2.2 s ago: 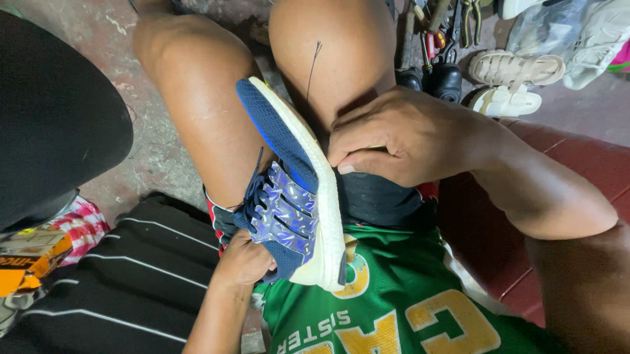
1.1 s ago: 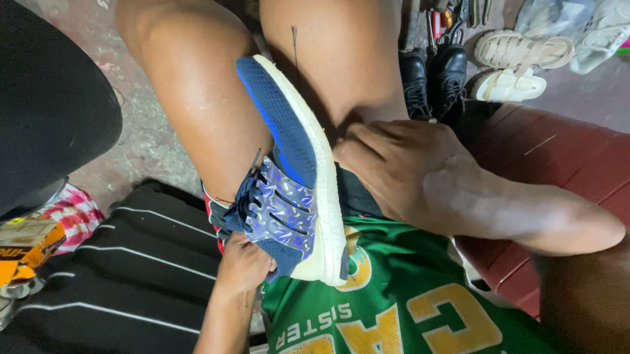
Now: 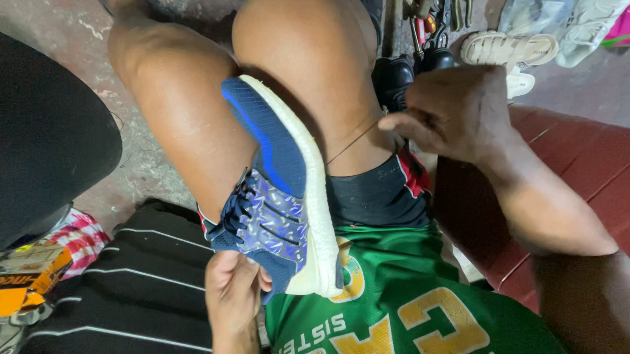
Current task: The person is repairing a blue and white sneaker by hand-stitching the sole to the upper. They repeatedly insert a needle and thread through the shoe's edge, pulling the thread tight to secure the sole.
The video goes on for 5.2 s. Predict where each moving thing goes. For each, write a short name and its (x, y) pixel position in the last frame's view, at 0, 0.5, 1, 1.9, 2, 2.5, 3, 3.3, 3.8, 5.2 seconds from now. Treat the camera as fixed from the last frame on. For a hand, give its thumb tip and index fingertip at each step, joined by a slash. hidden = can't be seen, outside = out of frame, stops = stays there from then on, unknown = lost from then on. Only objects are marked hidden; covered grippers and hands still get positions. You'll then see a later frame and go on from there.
blue and white sneaker: (281, 195) (275, 166) (283, 186) (276, 156) (271, 148) (274, 152) (287, 188) (284, 189) (286, 182) (280, 188)
stitching awl with brass-colored handle: hidden (401, 156) (393, 163) (375, 177) (340, 184) (351, 175) (361, 167) (366, 162) (357, 160) (354, 160)
black thread: (352, 144) (388, 160) (311, 176) (327, 198) (332, 190) (360, 96) (352, 113) (344, 151) (343, 146) (347, 157)
left hand: (252, 254)/(262, 248) (357, 191)/(343, 184) (236, 205)/(218, 178) (344, 201)/(334, 129) (337, 200)/(324, 123) (348, 195)/(305, 124) (247, 267)/(240, 263) (257, 262)/(254, 254) (236, 238)/(233, 267) (262, 233)/(261, 227)
right hand: (383, 129)/(432, 124) (366, 170)/(421, 152) (326, 171)/(312, 149) (339, 208)/(335, 186) (323, 196)/(326, 182) (437, 87)/(427, 63) (387, 148)/(362, 117) (334, 199)/(328, 132) (314, 194)/(320, 117) (336, 180)/(334, 149)

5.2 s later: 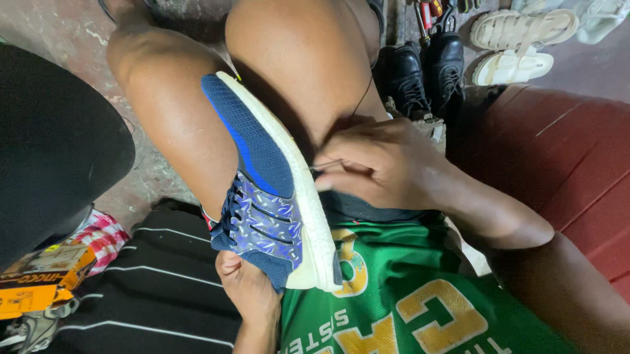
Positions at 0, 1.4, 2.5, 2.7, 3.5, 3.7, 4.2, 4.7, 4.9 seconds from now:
blue and white sneaker: (276, 192) (273, 188) (265, 222) (266, 217) (264, 188) (270, 188) (270, 192) (272, 190) (259, 195)
stitching awl with brass-colored handle: (340, 164) (323, 157) (254, 243) (253, 237) (293, 162) (295, 152) (290, 156) (285, 160) (283, 161)
black thread: (330, 163) hidden (244, 253) (244, 253) hidden hidden hidden hidden hidden
left hand: (260, 237)/(258, 231) (272, 285)/(260, 246) (225, 280)/(252, 214) (226, 280)/(250, 217) (286, 244)/(282, 229) (295, 239)/(285, 222) (297, 237)/(286, 224) (295, 229)/(289, 216) (279, 228)/(268, 211)
right hand: (323, 186)/(319, 155) (286, 163)/(315, 163) (304, 234)/(265, 233) (300, 230)/(258, 227) (332, 157)/(296, 150) (332, 149)/(296, 145) (310, 163)/(288, 153) (286, 158)/(272, 145) (293, 156)/(287, 153)

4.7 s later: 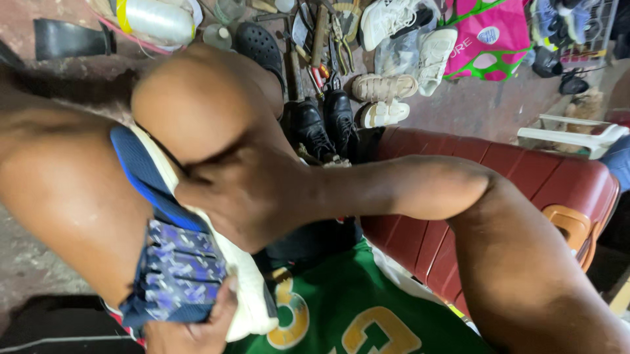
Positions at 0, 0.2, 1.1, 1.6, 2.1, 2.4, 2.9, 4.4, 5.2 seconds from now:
blue and white sneaker: (192, 246) (177, 255) (210, 233) (175, 256) (145, 277) (155, 273) (158, 274) (192, 233) (202, 240)
left hand: (227, 282)/(217, 270) (207, 287)/(191, 272) (163, 297)/(147, 296) (218, 209)/(210, 200) (225, 182)/(223, 174) (213, 201)/(212, 191) (195, 242)/(197, 230) (167, 297)/(176, 297) (186, 292)/(187, 299)
right hand: (211, 209)/(193, 198) (220, 206)/(214, 204) (263, 194)/(255, 193) (244, 216)/(235, 214) (233, 234)/(225, 229) (243, 222)/(243, 212) (233, 229)/(236, 224) (247, 211)/(244, 206) (244, 213)/(288, 182)

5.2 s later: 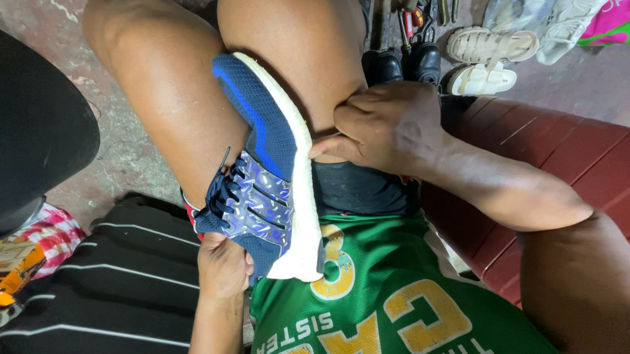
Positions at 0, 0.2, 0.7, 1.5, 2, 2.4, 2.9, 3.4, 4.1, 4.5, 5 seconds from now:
blue and white sneaker: (271, 175) (272, 174) (271, 178) (276, 177) (272, 176) (278, 154) (277, 146) (288, 172) (280, 180) stops
stitching awl with brass-colored handle: hidden hidden hidden (367, 148) (345, 159) (355, 165) hidden hidden (358, 156) (351, 151) (361, 161)
black thread: hidden hidden (340, 126) (293, 154) (287, 168) (316, 172) (328, 186) (353, 167) (342, 135) (329, 125) (329, 137)
left hand: (249, 220)/(249, 226) (247, 218)/(251, 224) (211, 240)/(216, 232) (240, 171)/(222, 153) (202, 194)/(179, 137) (332, 190)/(308, 101) (338, 185)/(293, 98) (305, 210)/(266, 166) (254, 220)/(263, 224) (173, 268)/(182, 302) (258, 227)/(268, 219)
right hand: (312, 155)/(364, 133) (317, 152)/(367, 128) (375, 114)/(426, 101) (327, 167)/(314, 141) (322, 181)/(325, 177) (319, 191)/(318, 165) (424, 62)/(429, 35) (367, 157)/(342, 123) (309, 186)/(322, 104) (306, 181)/(314, 106) (331, 199)/(334, 97)

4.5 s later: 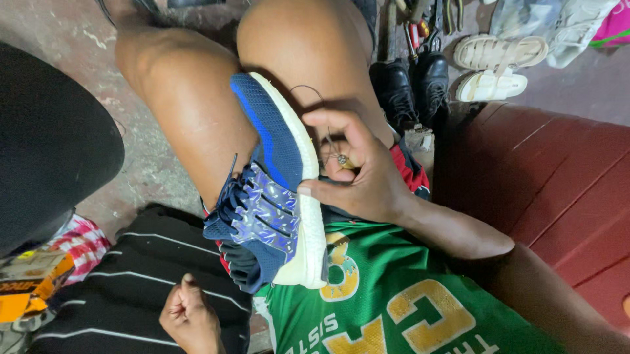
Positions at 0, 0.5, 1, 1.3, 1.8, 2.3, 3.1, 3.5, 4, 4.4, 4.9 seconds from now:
blue and white sneaker: (278, 189) (278, 187) (274, 193) (273, 193) (281, 197) (286, 191) (272, 208) (274, 228) (273, 223) (268, 201) (284, 196)
stitching awl with brass-colored handle: (345, 162) (355, 172) (344, 163) (389, 143) (364, 151) (339, 159) (407, 123) (290, 232) (280, 225) (305, 167) (313, 155)
black thread: (328, 138) (325, 150) (325, 158) (335, 160) hidden hidden (319, 157) (324, 190) (333, 137) (333, 137) hidden
left hand: (186, 275)/(195, 306) (261, 236)/(271, 228) (251, 240)/(250, 234) (251, 250)/(243, 227) (265, 237)/(275, 243) (268, 277)/(272, 245) (235, 265)/(247, 208) (229, 292)/(258, 210) (236, 292)/(256, 204) (272, 259)/(273, 235) (311, 257)/(298, 234)
right hand: (304, 192)/(310, 122) (328, 208)/(326, 113) (319, 184)/(322, 155) (357, 153)/(367, 158) (282, 197)/(313, 183) (301, 163)/(328, 165) (402, 92)/(382, 108) (335, 216)/(307, 215) (329, 214)/(291, 210) (342, 165)/(312, 158) (347, 154)/(319, 145)

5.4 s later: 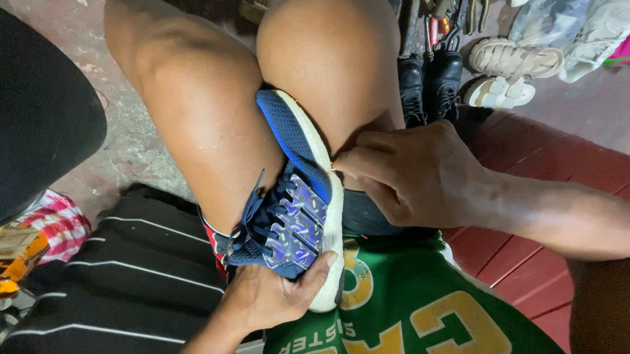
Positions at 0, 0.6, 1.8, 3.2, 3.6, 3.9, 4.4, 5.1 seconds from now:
blue and white sneaker: (300, 202) (290, 213) (339, 191) (318, 192) (331, 186) (335, 189) (332, 192) (325, 189)
stitching awl with brass-colored handle: (335, 168) (364, 176) (432, 161) (427, 171) (430, 154) (431, 148) hidden hidden
left hand: (331, 263)/(324, 244) (289, 275)/(287, 241) (137, 284)/(114, 274) (288, 236)/(301, 229) (302, 210)/(315, 198) (331, 208)/(338, 171) (332, 211)/(342, 181) (331, 209)/(341, 181)
right hand: (357, 176)/(342, 163) (343, 173)/(341, 173) (405, 157)/(402, 151) (396, 182)/(381, 175) (404, 170)/(389, 163) (404, 164)/(386, 157) (399, 169)/(377, 162) (381, 166)/(363, 159)

